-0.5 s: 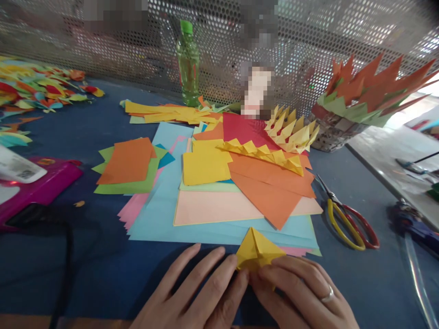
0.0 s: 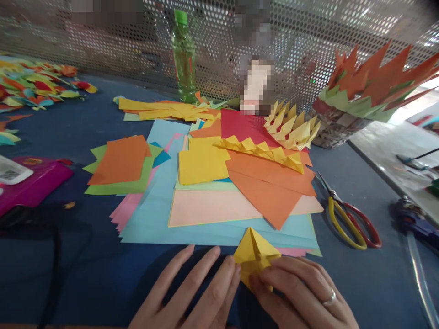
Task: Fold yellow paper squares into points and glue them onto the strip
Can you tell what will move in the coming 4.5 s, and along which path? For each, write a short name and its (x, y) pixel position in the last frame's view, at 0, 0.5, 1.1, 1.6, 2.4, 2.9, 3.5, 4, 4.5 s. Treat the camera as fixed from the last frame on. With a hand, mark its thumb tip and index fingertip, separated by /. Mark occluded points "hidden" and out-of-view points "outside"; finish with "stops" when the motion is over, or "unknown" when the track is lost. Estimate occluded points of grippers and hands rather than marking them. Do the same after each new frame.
folded yellow paper square: (256, 257) (257, 261) (257, 263) (256, 267) (270, 272) (270, 272) (270, 268) (271, 269) (272, 271)
left hand: (222, 303)/(238, 273) (234, 313)/(237, 276) outside/(258, 290) outside/(261, 295) (253, 328)/(268, 286) (240, 318)/(260, 281) outside/(262, 289) outside/(260, 293) outside/(258, 292)

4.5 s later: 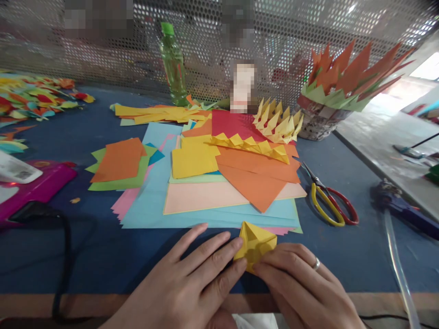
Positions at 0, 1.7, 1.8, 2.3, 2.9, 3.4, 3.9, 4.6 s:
left hand: (230, 296)/(243, 264) (233, 308)/(238, 271) (231, 306)/(240, 272) (221, 291)/(239, 269) outside/(243, 268) (247, 327)/(244, 278) outside/(242, 283) (232, 309)/(244, 279)

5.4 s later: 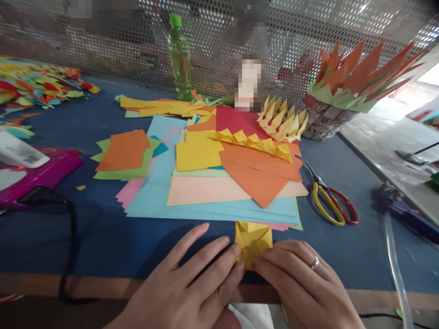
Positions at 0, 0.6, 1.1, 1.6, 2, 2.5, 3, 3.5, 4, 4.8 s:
folded yellow paper square: (252, 243) (253, 243) (254, 246) (254, 246) (255, 247) (254, 257) (242, 255) (241, 244) stops
left hand: (230, 290)/(243, 273) (238, 284)/(249, 260) (237, 287)/(245, 266) (226, 290)/(243, 270) (244, 308)/(242, 266) (241, 313)/(245, 264) (217, 290)/(235, 272) (227, 286)/(234, 258) (221, 290)/(231, 260) (224, 289)/(230, 259)
right hand: (272, 270)/(256, 267) (270, 280)/(258, 271) (261, 280)/(256, 264) (270, 275)/(263, 263) (291, 257)/(257, 241) (282, 263)/(271, 267) (256, 285)/(245, 281) (251, 261)/(240, 266) (258, 264)/(240, 265) (256, 266)/(241, 264)

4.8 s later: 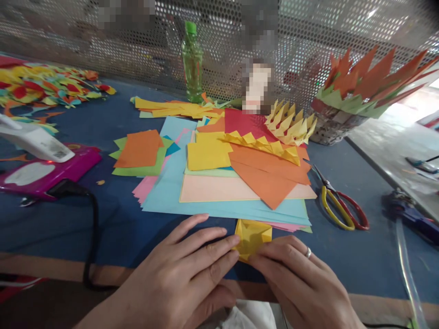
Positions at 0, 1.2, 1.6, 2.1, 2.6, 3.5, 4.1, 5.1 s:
folded yellow paper square: (252, 239) (253, 237) (253, 238) (253, 242) (255, 244) (255, 244) (266, 285) (255, 263)
left hand: (237, 284)/(242, 256) (237, 288)/(240, 261) (228, 275)/(241, 256) (223, 274)/(239, 256) (233, 283)/(239, 256) (250, 294)/(254, 257) (225, 292)/(252, 285) (233, 248)/(246, 258)
right hand: (268, 264)/(252, 261) (258, 272)/(248, 261) (260, 265)/(249, 261) (266, 266)/(256, 261) unknown

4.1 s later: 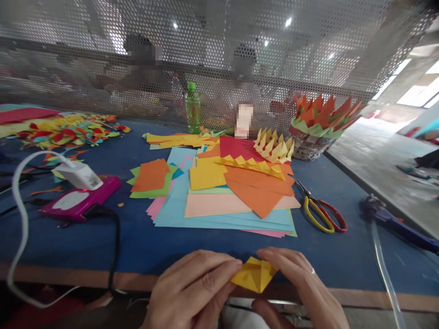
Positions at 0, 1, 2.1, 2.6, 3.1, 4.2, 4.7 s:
folded yellow paper square: (254, 273) (248, 262) stops
left hand: (223, 280)/(242, 270) (230, 250)/(240, 258) (226, 277)/(240, 259) unknown
right hand: (263, 293)/(265, 257) (268, 253)/(255, 254) (272, 267)/(256, 258) (275, 276)/(256, 259) (268, 278)/(258, 261) (259, 270)/(254, 262) (263, 264)/(252, 260)

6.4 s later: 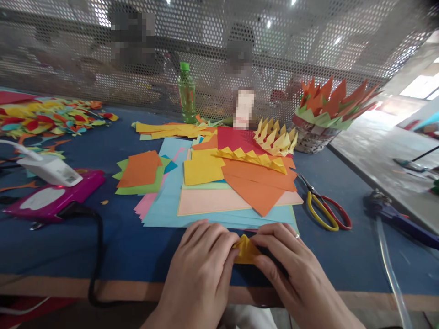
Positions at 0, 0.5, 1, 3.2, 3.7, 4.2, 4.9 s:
right hand: (256, 256)/(251, 251) (257, 250)/(251, 253) (260, 248)/(252, 252) (265, 257)/(253, 254) unknown

